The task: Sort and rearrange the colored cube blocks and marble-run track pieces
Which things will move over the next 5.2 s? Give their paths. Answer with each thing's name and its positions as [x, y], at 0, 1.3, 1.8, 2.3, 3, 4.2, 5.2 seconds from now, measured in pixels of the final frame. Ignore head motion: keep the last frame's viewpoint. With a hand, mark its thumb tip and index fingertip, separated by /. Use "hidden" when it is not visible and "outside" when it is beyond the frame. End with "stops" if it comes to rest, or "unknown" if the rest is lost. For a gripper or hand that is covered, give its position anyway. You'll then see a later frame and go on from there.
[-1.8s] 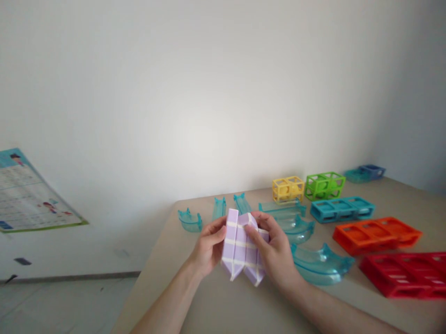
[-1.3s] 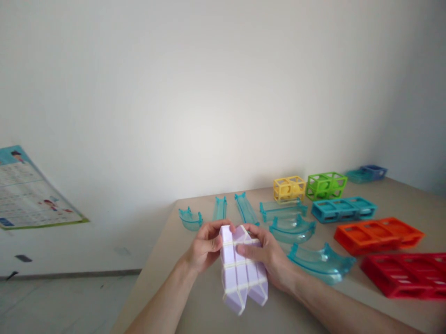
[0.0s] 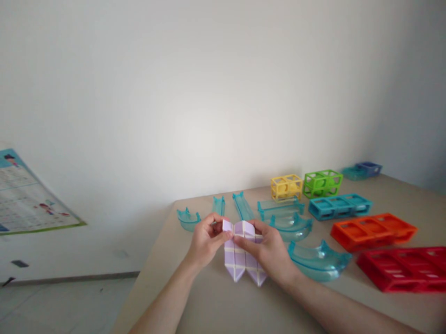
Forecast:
purple and white snake puzzle: [244, 253] [245, 249] [242, 250] [244, 246] [239, 245] [227, 234] [232, 281]
left hand: [233, 231]/[228, 225] [235, 232]/[230, 227] [234, 228]/[227, 236] [233, 231]/[236, 225] [229, 224]/[231, 228] [216, 217]/[219, 212] [213, 217]/[216, 225]
right hand: [236, 235]/[239, 232] [239, 231]/[242, 228] [238, 233]/[242, 229] [240, 232]/[243, 226] [243, 227]/[243, 221] [237, 238]/[236, 231] [244, 257]/[235, 256]

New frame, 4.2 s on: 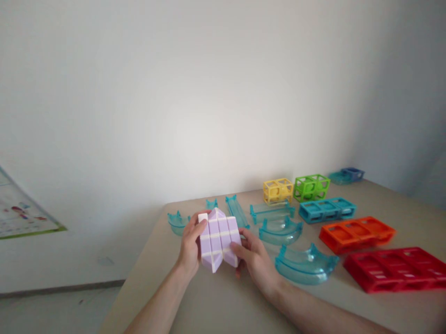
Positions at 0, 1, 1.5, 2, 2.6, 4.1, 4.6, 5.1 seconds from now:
purple and white snake puzzle: [219, 239] [223, 288] stops
curved clear teal track: [178, 225] [178, 225] [179, 224] [182, 225] [193, 224] [193, 229] [191, 228] [188, 226]
straight clear teal track: [212, 204] [212, 204] [212, 204] [212, 204] [194, 221] [196, 215] [196, 215] [196, 211]
straight clear teal track: [237, 212] [237, 212] [237, 212] [230, 201] [208, 215] [196, 212] stops
left hand: [208, 221]/[212, 217] [206, 222]/[208, 229] [185, 218]/[182, 215] [185, 222]/[183, 212] [188, 219]/[189, 213] [191, 219]/[194, 217] [191, 212]/[196, 214] [195, 215]/[194, 205]
right hand: [230, 243]/[229, 236] [236, 263]/[227, 262] [234, 247]/[229, 250] [212, 213]/[228, 203] [213, 218]/[216, 209] [202, 217]/[205, 204] [197, 218]/[205, 204] [194, 221]/[200, 201]

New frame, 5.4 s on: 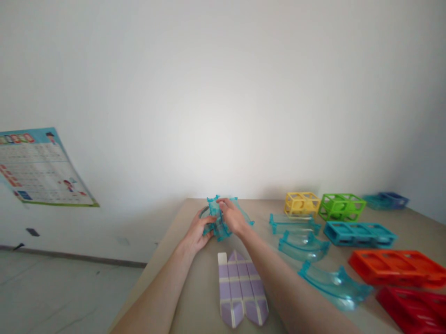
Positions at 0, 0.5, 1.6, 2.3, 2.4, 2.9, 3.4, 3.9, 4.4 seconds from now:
straight clear teal track: [217, 216] [221, 219] [226, 214] [226, 211] [227, 209] [227, 218] stops
straight clear teal track: [242, 212] [233, 207] [235, 207] [237, 206] [238, 206] [237, 217] stops
straight clear teal track: [295, 225] [295, 225] [295, 225] [295, 225] [295, 225] [295, 225] [281, 225] [281, 219] [277, 217]
curved clear teal track: [304, 249] [304, 249] [304, 249] [304, 249] [304, 249] [304, 249] [289, 242] [286, 238] [277, 231]
curved clear teal track: [336, 287] [336, 287] [336, 287] [336, 287] [336, 287] [336, 287] [320, 271] [314, 263] [292, 253]
left hand: [216, 218]/[212, 205] [204, 218]/[206, 212] [203, 219]/[195, 201] [212, 217]/[205, 206] [214, 221]/[208, 205] [209, 213]/[207, 204] stops
right hand: [221, 206]/[218, 201] [224, 230]/[221, 214] [225, 237]/[220, 228] [226, 230]/[224, 220] [226, 229]/[224, 219] [303, 295]/[267, 219] [312, 284]/[280, 222] [295, 271]/[282, 214] [269, 238]/[280, 208]

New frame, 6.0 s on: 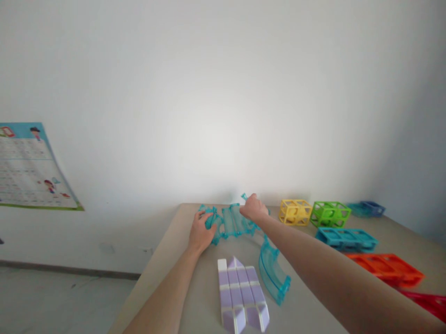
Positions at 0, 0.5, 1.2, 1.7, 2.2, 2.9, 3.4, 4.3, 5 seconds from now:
purple and white snake puzzle: [242, 295] [242, 295] [242, 295] [242, 295] [242, 295] [242, 295] [231, 284] [249, 286] [249, 303]
curved clear teal track: [213, 225] [211, 224] [215, 224] [214, 225] [218, 222] [206, 217] stops
straight clear teal track: hidden [271, 220] [271, 220] [271, 220] [273, 218] [254, 212] [259, 219] stops
curved clear teal track: [249, 212] [229, 223] [230, 219] [230, 219] [230, 219] [217, 214] stops
curved clear teal track: [273, 273] [273, 273] [256, 225] [223, 206] [242, 218] [236, 214] [244, 216] stops
left hand: [213, 223]/[213, 213] [217, 222]/[214, 210] [217, 220]/[213, 206] [219, 220]/[216, 210] [226, 231]/[217, 209] [205, 214]/[205, 207] [228, 230]/[232, 227] [251, 255]/[253, 239] [254, 277]/[256, 277]
right hand: [241, 207]/[247, 202] [221, 212]/[229, 204] [244, 219]/[248, 209] [227, 199]/[224, 204] [245, 207]/[258, 209] [244, 211]/[248, 208] [242, 309]/[233, 253] [253, 248]/[248, 239] [254, 254]/[253, 259]

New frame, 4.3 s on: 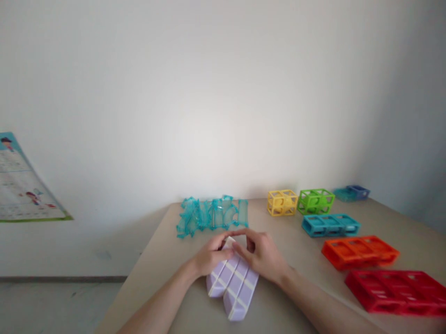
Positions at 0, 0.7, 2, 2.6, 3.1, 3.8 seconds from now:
purple and white snake puzzle: [234, 280] [233, 296] [221, 297] [210, 302] [215, 301] [222, 292]
left hand: [234, 250]/[238, 234] [235, 272]/[239, 271] [231, 274]/[225, 268] [227, 285]/[230, 283] [231, 279]/[238, 277] [233, 264]/[233, 265]
right hand: [235, 242]/[232, 233] [235, 249]/[236, 253] [231, 264]/[240, 262] [225, 268]/[235, 274] [230, 251]/[245, 274] [233, 245]/[239, 259]

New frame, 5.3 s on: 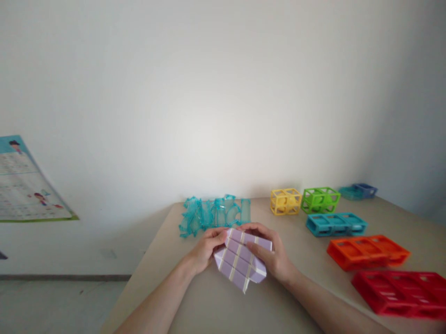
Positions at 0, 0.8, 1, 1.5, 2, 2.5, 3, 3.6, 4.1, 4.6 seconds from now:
purple and white snake puzzle: [242, 258] [236, 265] [236, 268] [235, 266] [237, 271] [240, 272] [239, 271] [241, 266] [236, 262] [240, 267]
left hand: [230, 234]/[233, 238] [229, 232]/[227, 237] [230, 233]/[226, 240] [230, 234]/[230, 239] [229, 237]/[230, 240] [229, 237]/[233, 239] [231, 240]/[236, 235] [233, 238]/[240, 241] [232, 231]/[234, 241] [234, 240]/[242, 242]
right hand: [247, 242]/[241, 231] [243, 251]/[235, 241] [239, 250]/[233, 241] [245, 228]/[242, 235] [249, 225]/[243, 232] [251, 222]/[243, 231] [250, 224]/[250, 240] [246, 227]/[246, 241] [240, 235]/[245, 232] [240, 238]/[242, 231]

